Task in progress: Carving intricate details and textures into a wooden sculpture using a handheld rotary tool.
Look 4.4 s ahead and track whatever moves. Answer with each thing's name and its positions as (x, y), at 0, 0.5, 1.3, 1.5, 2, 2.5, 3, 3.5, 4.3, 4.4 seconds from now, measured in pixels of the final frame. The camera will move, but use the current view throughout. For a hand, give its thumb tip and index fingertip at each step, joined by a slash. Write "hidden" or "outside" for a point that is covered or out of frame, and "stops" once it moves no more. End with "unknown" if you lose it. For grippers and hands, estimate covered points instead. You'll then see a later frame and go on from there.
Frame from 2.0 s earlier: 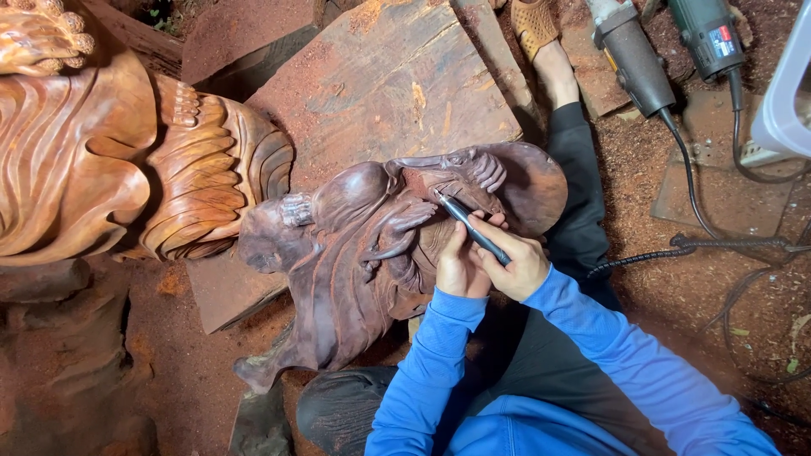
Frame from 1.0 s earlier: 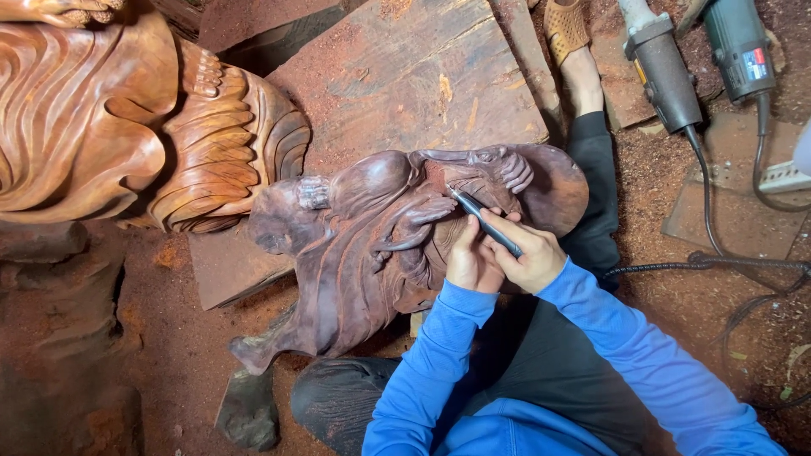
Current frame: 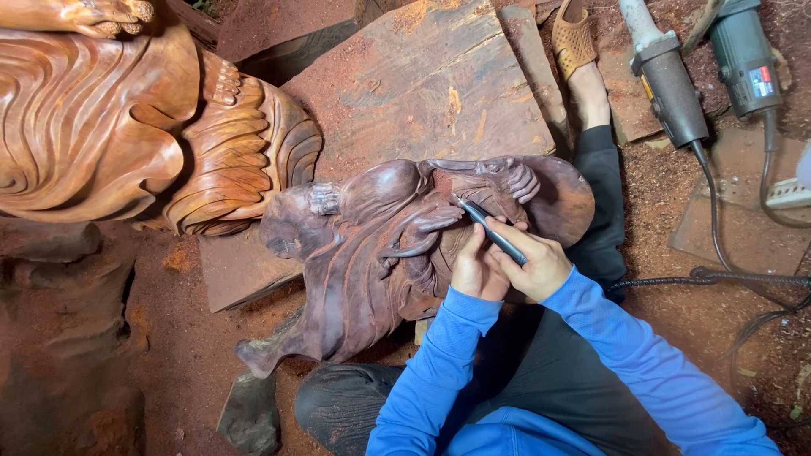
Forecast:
black pen-shaped rotary carving tool: (492, 231) (493, 229) (481, 205) (482, 203) (479, 202) (478, 211) (487, 213) (487, 220) (493, 227) (492, 226)
left hand: (481, 221)/(505, 215) (480, 220)/(506, 213) (466, 204)/(507, 193) (466, 202)/(508, 191) (465, 203)/(510, 193) (453, 207)/(500, 197) (468, 209)/(501, 202) (479, 214)/(500, 214) (489, 216)/(501, 219) (488, 216)/(501, 217)
right hand: (499, 251)/(487, 221) (496, 248)/(487, 220) (497, 229)/(469, 198) (499, 228)/(473, 196) (495, 228)/(473, 198) (499, 232)/(474, 203) (504, 235)/(478, 209) (494, 243)/(474, 213) (501, 247)/(481, 218) (499, 247)/(477, 218)

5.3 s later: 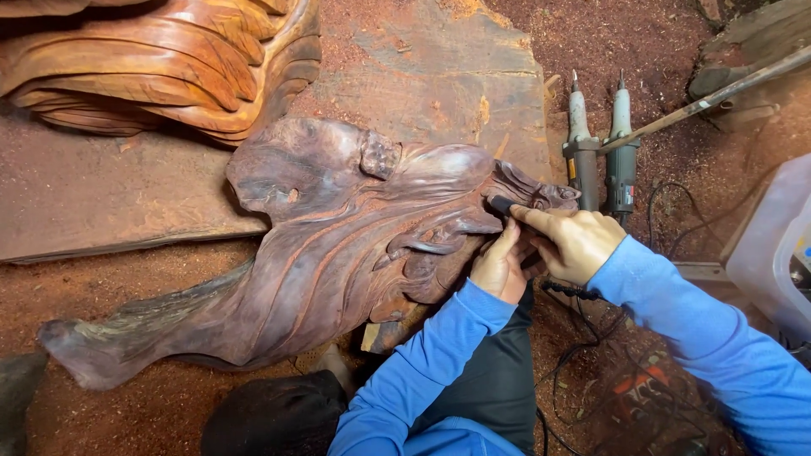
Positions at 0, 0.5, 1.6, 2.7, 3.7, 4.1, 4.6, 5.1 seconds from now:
black pen-shaped rotary carving tool: (517, 215) (519, 217) (520, 223) (528, 226) (538, 233) (539, 245) (531, 236) (528, 228)
left hand: (517, 216)/(538, 214) (520, 214)/(538, 215) (522, 220)/(534, 215) (532, 223)/(540, 218) (540, 229)/(547, 229) (538, 235)/(543, 231) (524, 224)/(529, 221) (523, 220)/(531, 221)
right hand: (535, 242)/(521, 217) (536, 243)/(517, 209) (533, 252)/(517, 213) (536, 256)/(526, 224) (546, 264)/(534, 232) (542, 263)/(533, 229) (532, 252)/(526, 219) (532, 252)/(526, 215)

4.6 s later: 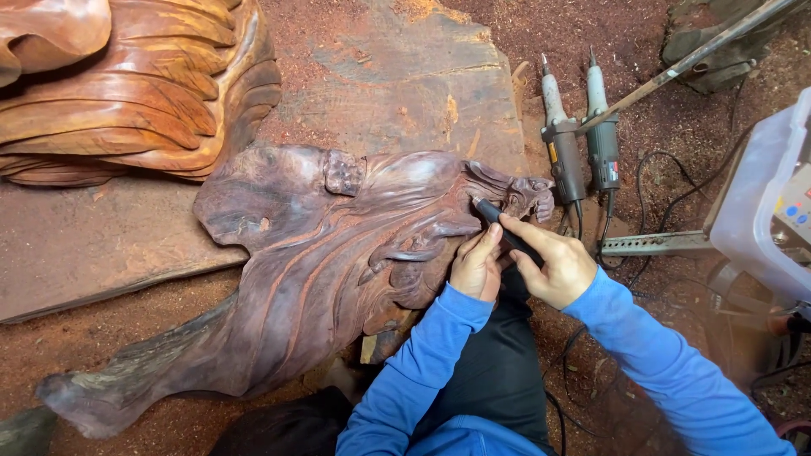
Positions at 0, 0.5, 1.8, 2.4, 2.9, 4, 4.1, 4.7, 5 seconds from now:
black pen-shaped rotary carving tool: (509, 233) (506, 226) (514, 239) (512, 239) (514, 241) (517, 248) (510, 241) stops
right hand: (511, 250)/(501, 217) (511, 249)/(501, 214) (515, 258)/(508, 220) (514, 259)/(508, 222) (516, 259)/(513, 226) (516, 266)/(516, 233) (509, 264)/(510, 228) stops

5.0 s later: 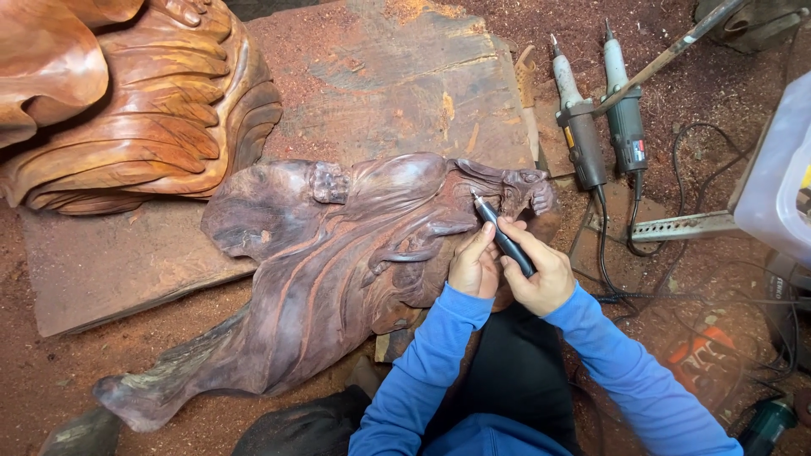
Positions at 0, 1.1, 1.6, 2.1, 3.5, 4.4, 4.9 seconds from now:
black pen-shaped rotary carving tool: (504, 237) (534, 283) (538, 314) (566, 321) (505, 248) (495, 240) (496, 239)
left hand: (495, 219)/(509, 216) (525, 272)/(547, 268) (531, 287)/(550, 290) (559, 292)/(580, 295) (495, 242)/(498, 243) (481, 229)/(487, 227) (482, 230)/(488, 225)
right hand: (505, 256)/(498, 221) (560, 334)/(567, 294) outside outside (506, 272)/(516, 237) (498, 261)/(498, 230) (501, 261)/(501, 230)

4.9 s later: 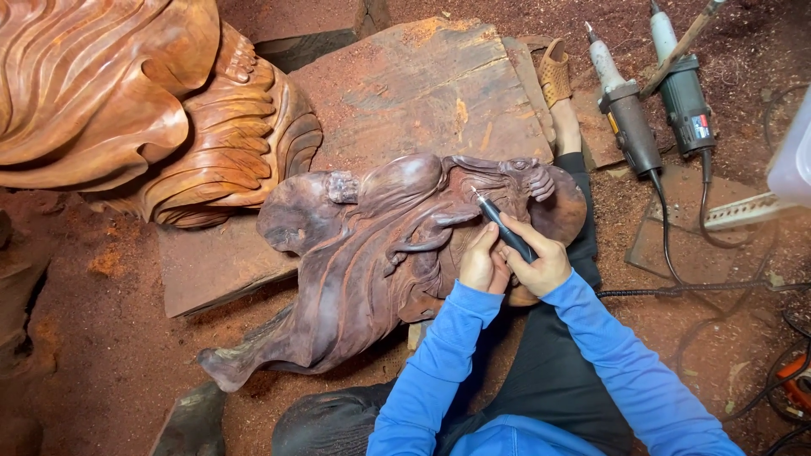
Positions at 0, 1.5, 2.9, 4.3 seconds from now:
black pen-shaped rotary carving tool: (504, 228) (494, 208) (501, 218) (499, 218)
left hand: (496, 222)/(502, 216) (481, 198)/(507, 192) (496, 207)/(509, 202) (498, 210)/(508, 208)
right hand: (504, 247)/(499, 217) (499, 227)/(482, 196) (502, 236)/(490, 203) (505, 239)/(492, 206)

